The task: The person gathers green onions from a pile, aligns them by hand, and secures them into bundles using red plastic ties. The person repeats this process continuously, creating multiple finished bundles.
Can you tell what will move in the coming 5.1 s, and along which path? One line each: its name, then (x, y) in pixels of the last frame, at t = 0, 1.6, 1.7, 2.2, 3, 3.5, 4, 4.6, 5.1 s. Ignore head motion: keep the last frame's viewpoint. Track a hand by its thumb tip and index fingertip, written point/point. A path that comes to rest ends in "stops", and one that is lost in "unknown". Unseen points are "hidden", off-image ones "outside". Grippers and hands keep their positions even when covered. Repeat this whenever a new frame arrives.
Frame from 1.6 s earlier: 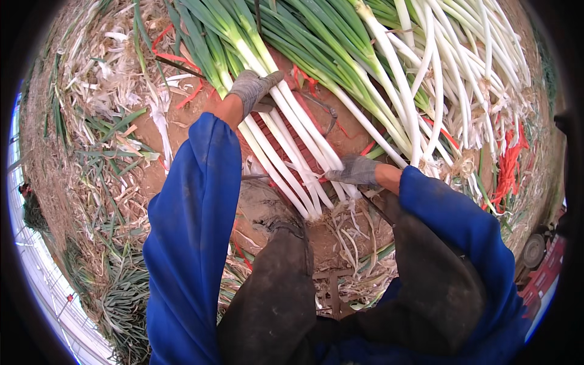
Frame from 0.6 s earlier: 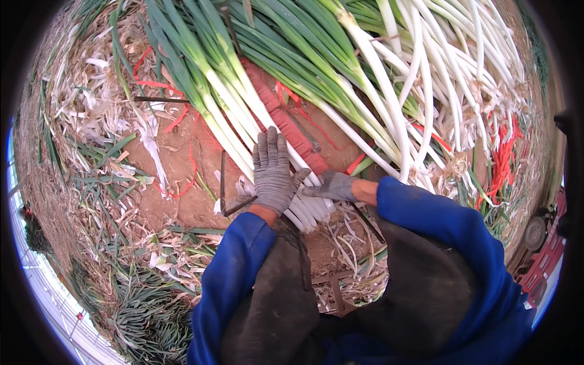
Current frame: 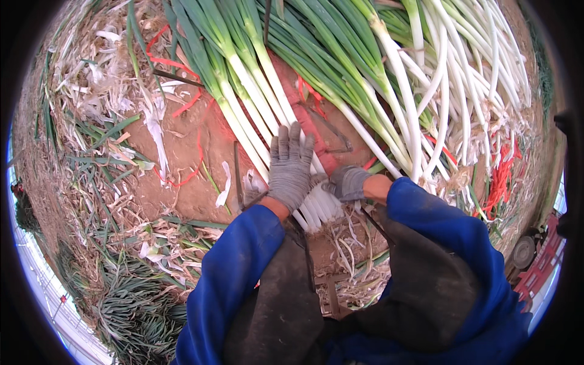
bunch of green onions: (248, 91) (247, 92) (253, 86) (249, 79) (246, 84) (239, 95) (234, 102) (238, 100) (241, 96)
right hand: (324, 187)/(342, 191) (263, 111)/(282, 99) (269, 104)/(292, 94) (250, 74)/(271, 69) (245, 79)/(264, 72) (237, 92)/(256, 85) (344, 139)/(354, 150) (383, 181)/(378, 172) (440, 96)/(440, 96)

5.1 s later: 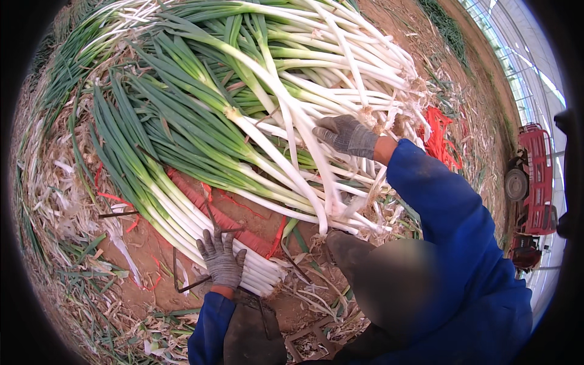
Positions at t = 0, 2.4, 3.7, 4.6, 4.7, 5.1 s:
bunch of green onions: (172, 203) (178, 196) (175, 206) (172, 209) (171, 213) (176, 216)
few green onions: (294, 102) hidden (167, 204) (176, 202) (176, 202) (191, 197)
left hand: (244, 253)/(229, 236) (250, 240)/(236, 223) (253, 241)/(238, 220) (248, 246)/(234, 226) stops

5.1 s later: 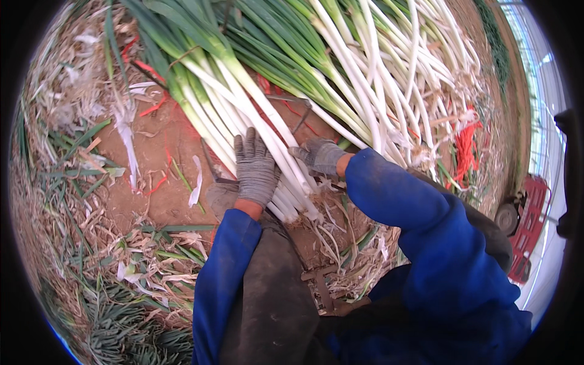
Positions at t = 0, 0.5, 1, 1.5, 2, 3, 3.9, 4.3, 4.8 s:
bunch of green onions: (208, 108) (207, 114) (206, 108) (211, 98) (211, 90) (214, 91) (221, 99) (214, 98) (217, 90)
few green onions: (235, 89) (233, 96) (226, 82) (231, 76) outside hidden hidden hidden hidden
left hand: (278, 164)/(272, 138) (275, 162)/(270, 137) (285, 167)/(285, 139) (285, 169)/(284, 142) (286, 167)/(285, 141) (292, 171)/(291, 145) (288, 167)/(287, 141) (289, 174)/(285, 145) (290, 175)/(285, 144)
right hand: (289, 150)/(309, 164) (284, 153)/(298, 154) (291, 156)/(300, 154) (280, 159)/(298, 147) (488, 28)/(459, 31) (221, 63)/(236, 63) (302, 179)/(306, 176) (297, 179)/(301, 176) (302, 173)/(308, 168)

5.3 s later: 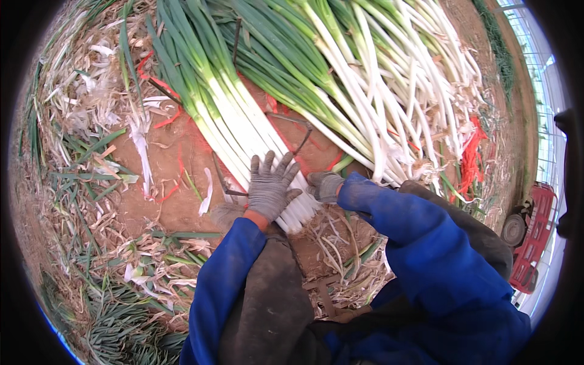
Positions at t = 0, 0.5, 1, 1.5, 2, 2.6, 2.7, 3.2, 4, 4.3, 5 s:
handful of green onions: hidden hidden (405, 49) (396, 66) (404, 73) (338, 62) (331, 61) (348, 72) (319, 78) (311, 81) (332, 75)
left hand: (296, 193)/(293, 165) (298, 187)/(295, 161) (290, 191)/(289, 162) (297, 187)/(293, 162) (296, 183)/(293, 162) (343, 126)/(345, 144) (334, 123)/(339, 139) (373, 162)/(371, 166) (347, 144)/(348, 144) (346, 148)/(342, 142) (359, 131)/(355, 130)
right hand: (304, 192)/(309, 185) (399, 101)/(399, 86) (417, 92)/(426, 81) (401, 109)/(409, 99) (417, 119)/(410, 120) (342, 195)/(335, 197) (343, 185)/(337, 192) (372, 124)/(371, 117) (358, 146)/(359, 153) (374, 157)/(370, 162) (377, 158)/(373, 181)

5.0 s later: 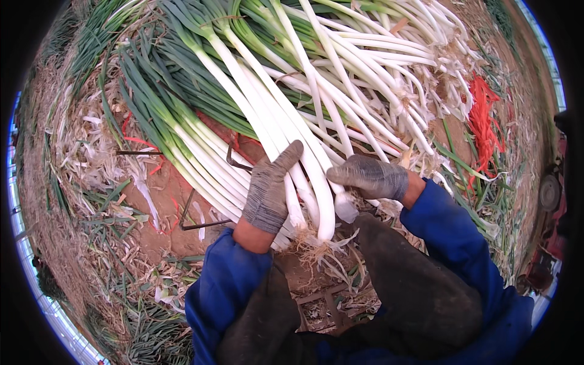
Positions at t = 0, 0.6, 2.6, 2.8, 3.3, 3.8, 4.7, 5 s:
bunch of green onions: (197, 153) (197, 153) (197, 153) (197, 153) (197, 153) (212, 153) stops
handful of green onions: (257, 96) (270, 98) (197, 163) (196, 163) (197, 161) (193, 166) stops
left hand: (299, 147)/(304, 144) (340, 161)/(341, 163) (187, 153)/(183, 159) (185, 156)/(180, 157) (173, 163)/(166, 159) (229, 153)/(223, 131) (228, 157)/(222, 137) (226, 157)/(220, 137)
right hand: (327, 173)/(339, 194) (336, 182)/(324, 173) (260, 239)/(287, 228) (262, 239)/(284, 225) (259, 237)/(279, 221) (259, 234)/(282, 224) (292, 199)/(296, 196) (337, 101)/(342, 86)

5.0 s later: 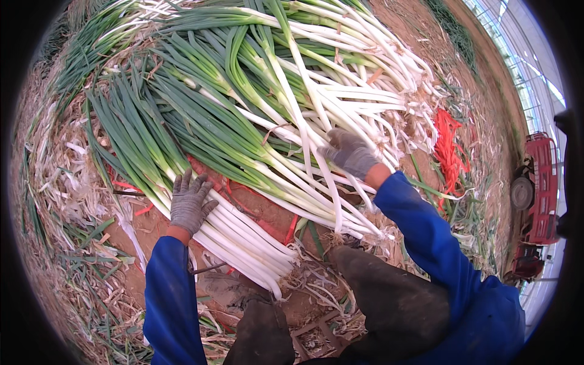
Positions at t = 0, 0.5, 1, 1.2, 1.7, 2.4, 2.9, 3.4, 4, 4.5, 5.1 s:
bunch of green onions: (201, 199) (197, 202) (201, 200) (200, 200) (195, 201) (197, 199) (197, 207) (197, 209) (192, 208) stops
single green onion: (315, 99) (315, 99) (327, 126) (328, 126) (366, 122) (545, 82) (187, 186) (204, 185) (200, 180) (200, 178) (204, 182)
right hand: (321, 150)/(325, 136) (339, 118)/(346, 104) (360, 167)/(368, 169) (360, 173)/(368, 176) (419, 175)/(417, 170) (545, 145)/(538, 125) (233, 222)/(241, 229) (270, 235)/(278, 228) (259, 228)/(277, 225) (259, 227)/(278, 225) (262, 228)/(271, 224)

